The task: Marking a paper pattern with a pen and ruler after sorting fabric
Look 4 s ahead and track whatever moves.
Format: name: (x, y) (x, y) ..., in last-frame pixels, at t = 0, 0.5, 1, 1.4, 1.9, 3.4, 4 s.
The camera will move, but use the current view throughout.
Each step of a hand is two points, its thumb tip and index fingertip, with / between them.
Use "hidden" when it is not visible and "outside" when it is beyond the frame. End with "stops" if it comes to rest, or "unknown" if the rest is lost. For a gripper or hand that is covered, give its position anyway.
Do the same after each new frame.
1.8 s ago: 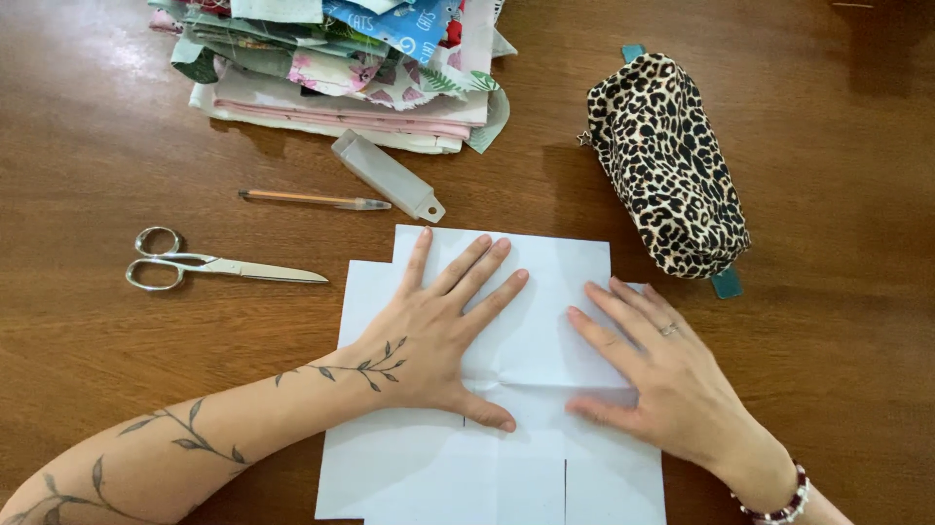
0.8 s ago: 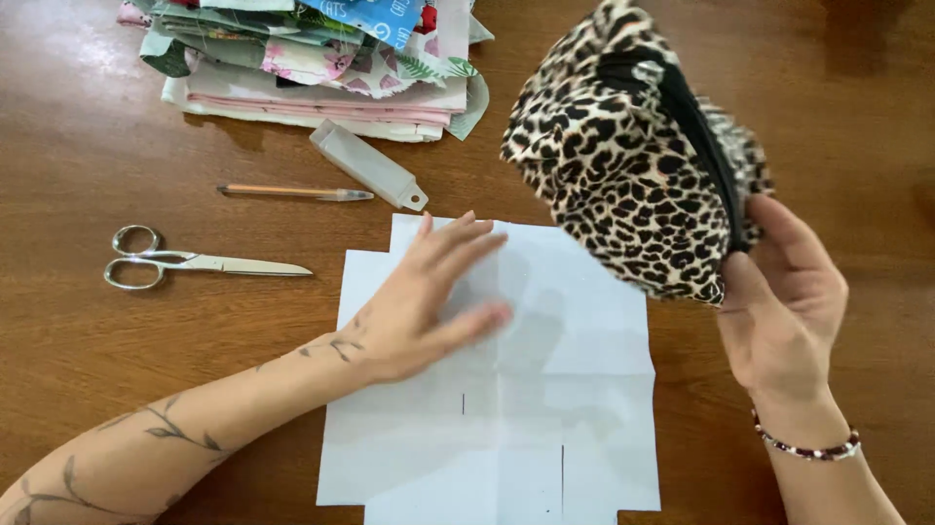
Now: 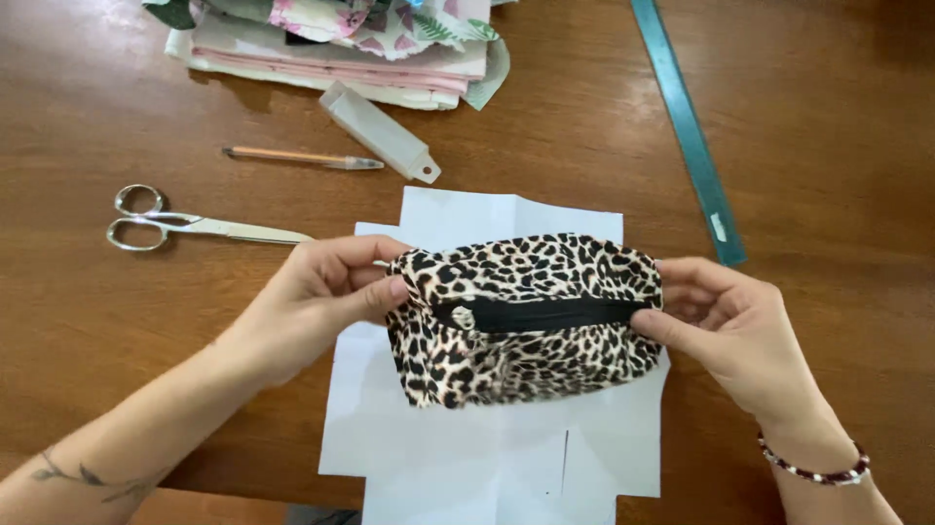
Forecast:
leopard print zipper pouch: (523, 318) (518, 309) (512, 313) (520, 334) (541, 357) (507, 332) (507, 344)
left hand: (405, 288)/(427, 278) (404, 347)/(378, 290) (370, 309)/(360, 293) (381, 310)/(363, 299) (365, 324)/(347, 339) (403, 318)/(378, 256) (377, 279)/(369, 236)
right hand: (636, 321)/(634, 276) (629, 329)/(656, 321) (642, 368)/(696, 367) (675, 366)/(705, 375) (715, 412)/(739, 421) (611, 342)/(632, 262) (593, 349)/(598, 303)

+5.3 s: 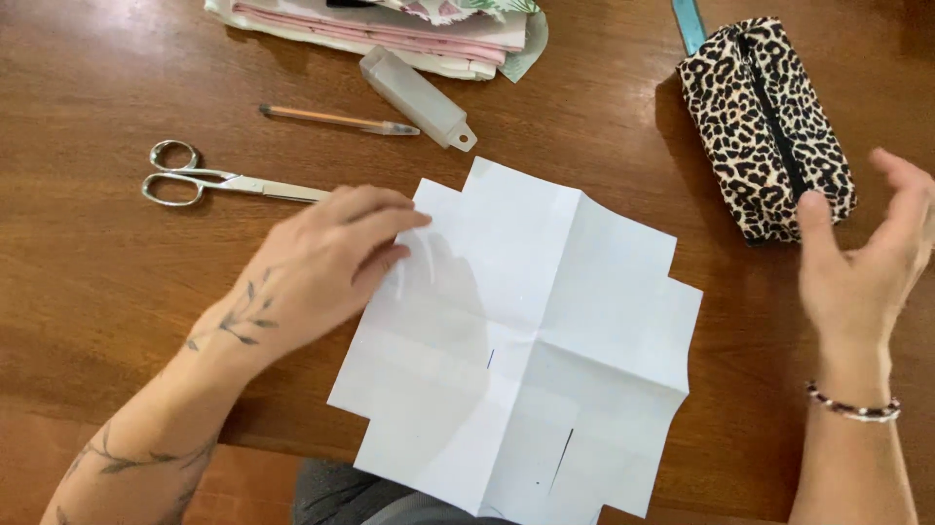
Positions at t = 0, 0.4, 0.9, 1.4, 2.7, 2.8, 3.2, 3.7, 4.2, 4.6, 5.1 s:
white paper pattern: (526, 343) (531, 336) (531, 336) (531, 336) (487, 342) (471, 345) (451, 337) stops
orange ballpoint pen: (339, 120) (339, 120) (368, 130) (530, 302) (711, 222) (726, 227) (721, 232) (698, 234) (694, 252) (682, 216) (667, 215)
left hand: (401, 247)/(423, 218) (358, 163)/(370, 141) (363, 123)/(368, 129) (558, 319)/(552, 318) (494, 352)/(544, 363) (520, 383)/(517, 376) (524, 406)/(560, 315) (533, 391)/(565, 308) (532, 392)/(562, 310) (524, 390)/(560, 314) (515, 397)/(562, 327)
right hand: (815, 196)/(877, 160) (758, 224)/(766, 220) (718, 251)/(715, 257) (625, 366)/(658, 286) (729, 235)/(753, 233) (762, 223)/(766, 216) (759, 216)/(763, 218) (726, 229)/(734, 223) (715, 240)/(722, 238) (689, 232)/(698, 232) (703, 219)/(702, 218)

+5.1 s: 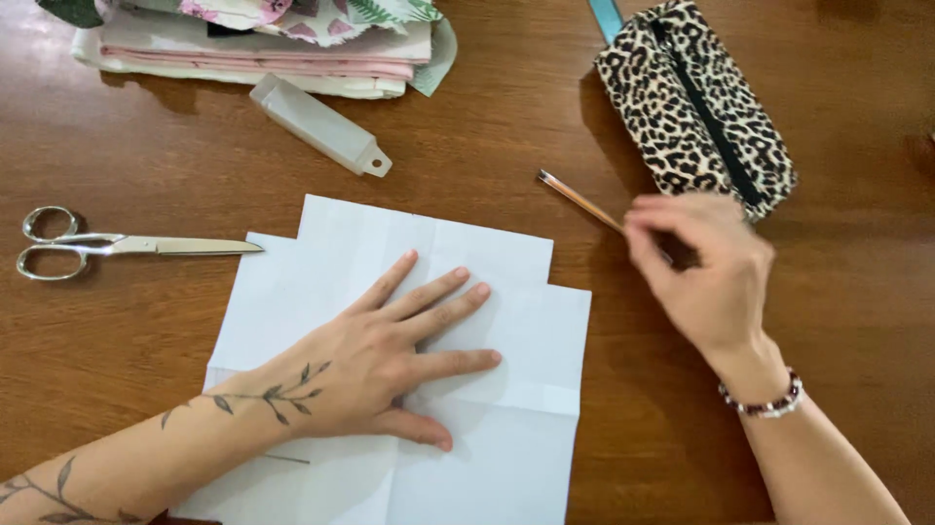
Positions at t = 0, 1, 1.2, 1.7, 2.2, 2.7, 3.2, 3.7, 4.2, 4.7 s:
white paper pattern: (400, 376) (389, 352) (386, 358) (384, 360) (327, 388) (323, 353) stops
translucent blue ruler: (605, 19) (645, 106) (645, 109) (600, 273) (601, 339) (597, 266) (589, 252) (597, 255) (617, 290) (615, 505)
left hand: (452, 446)/(497, 359) (426, 425)/(481, 412) (431, 433)/(481, 396) (451, 448)/(482, 383) (466, 440)/(422, 409) (494, 420)/(485, 300) (491, 400)/(484, 299) (497, 405)/(483, 296) (497, 390)/(471, 308) (478, 455)/(492, 421)
right hand: (632, 220)/(631, 219) (648, 172)/(696, 135) (648, 181)/(680, 137) (647, 382)/(642, 294) (677, 355)/(664, 312) (683, 313)/(680, 268) (687, 307)/(681, 269) (683, 310)/(680, 273) (698, 311)/(701, 276) (706, 515)/(702, 468)

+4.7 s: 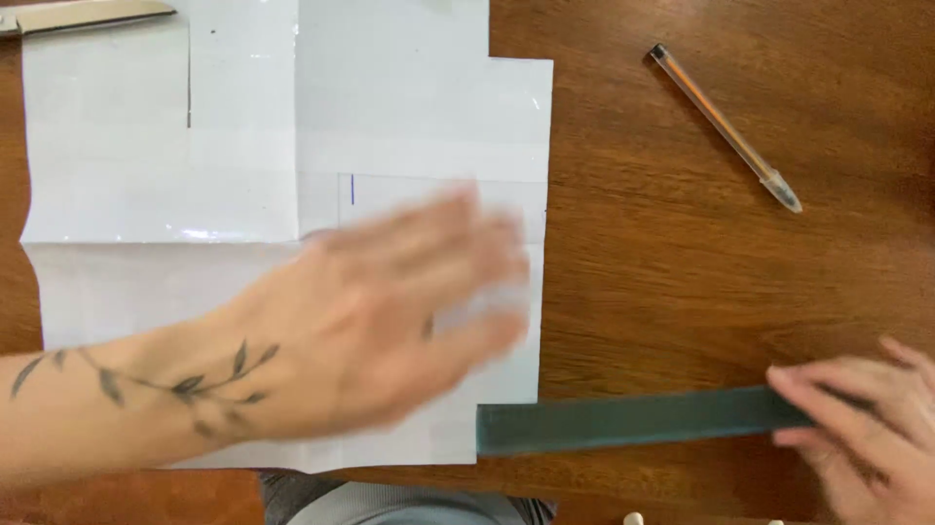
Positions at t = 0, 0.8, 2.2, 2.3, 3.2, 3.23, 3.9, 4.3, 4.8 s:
white paper pattern: (292, 233) (292, 233) (292, 233) (292, 233) (328, 270) (326, 269) (330, 231) stops
translucent blue ruler: (672, 417) (647, 418) (693, 391) (694, 379) (545, 276) (544, 271) (555, 252) (552, 244) (552, 238)
left hand: (491, 357)/(510, 310) (451, 416)/(448, 419) (452, 410)/(444, 413) (440, 383)/(448, 381) (473, 402)/(486, 251) (482, 399)/(480, 256) (521, 304)/(526, 152) (518, 291)/(526, 144) (523, 291)/(534, 141)
right hand: (778, 426)/(782, 373) (739, 426)/(741, 387) (788, 420)/(799, 373) (791, 410)/(804, 367) (567, 392)/(594, 349) (563, 393)/(590, 347) (576, 383)/(600, 342) (566, 413)/(580, 376) (568, 404)/(582, 382)

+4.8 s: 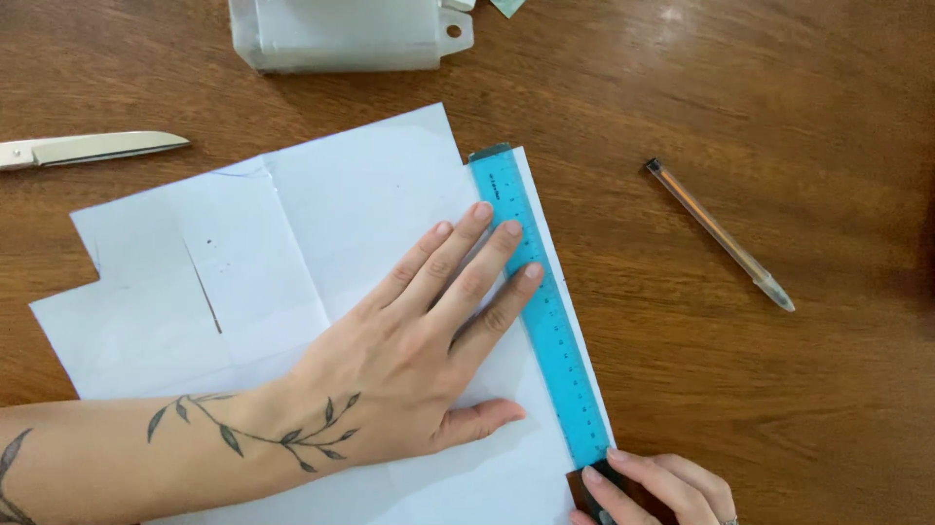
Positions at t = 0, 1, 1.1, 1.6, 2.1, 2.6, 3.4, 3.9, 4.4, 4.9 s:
orange ballpoint pen: (719, 235) (719, 235) (719, 235) (719, 235) (900, 238) (844, 184) (766, 323) (764, 337) (758, 335) (749, 337)
translucent blue ruler: (557, 338) (550, 330) (553, 331) (579, 357) (579, 349) (577, 347) (576, 337) stops
left hand: (531, 415)/(539, 269) (541, 418)/(565, 294) (535, 436)/(562, 331) (539, 459)/(570, 338) (539, 452)/(572, 334) stops
right hand: (576, 492)/(589, 472) (611, 497)/(612, 513) (615, 490)/(620, 510) (754, 291)/(791, 236) (861, 270)/(834, 257) (833, 225)/(789, 228) (620, 345)/(640, 322) (612, 310)/(619, 318) (611, 307)/(617, 316) (608, 305)/(612, 314)

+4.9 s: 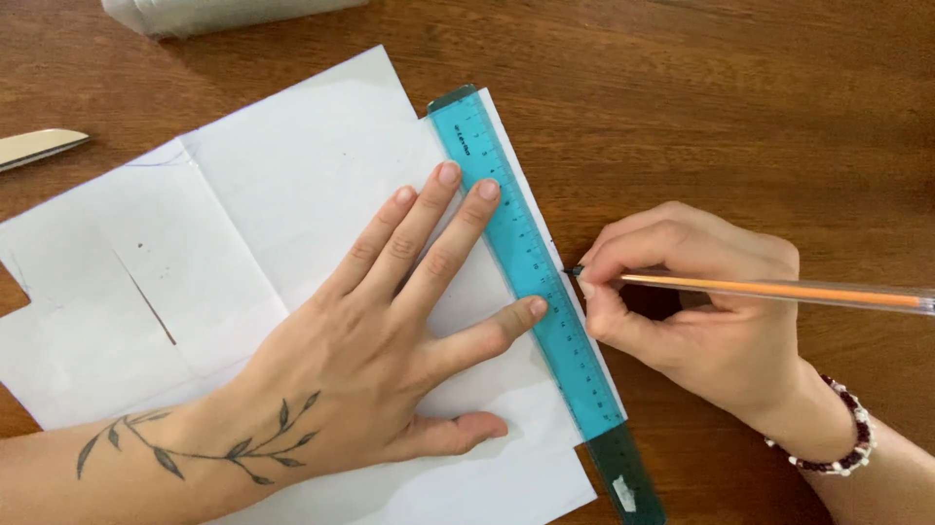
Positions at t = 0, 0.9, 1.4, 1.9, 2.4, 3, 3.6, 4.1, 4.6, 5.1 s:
orange ballpoint pen: (757, 289) (738, 281) (754, 281) (764, 269) (765, 274) (755, 281) (772, 275) (774, 282) (766, 279) (732, 265)
translucent blue ruler: (548, 308) (533, 305) (541, 304) (541, 307) (540, 311) (540, 317) (542, 313) (541, 318) (539, 314) (535, 293)
left hand: (518, 441)/(546, 302) (507, 435)/(530, 296) (513, 432)/(540, 294) (513, 434)/(540, 298) (508, 436)/(540, 298) (509, 443)/(543, 302) (512, 437)/(539, 299) (507, 440)/(537, 301) (506, 439)/(537, 299) (498, 427)/(542, 290)
right hand: (587, 270)/(590, 280) (567, 268)/(574, 278) (580, 264)/(584, 275) (598, 272)/(614, 276) (591, 272)/(612, 278) (591, 278)/(611, 284) (594, 276)/(611, 279) (591, 277)/(608, 280) (598, 275)/(615, 279) (583, 262)/(598, 265)

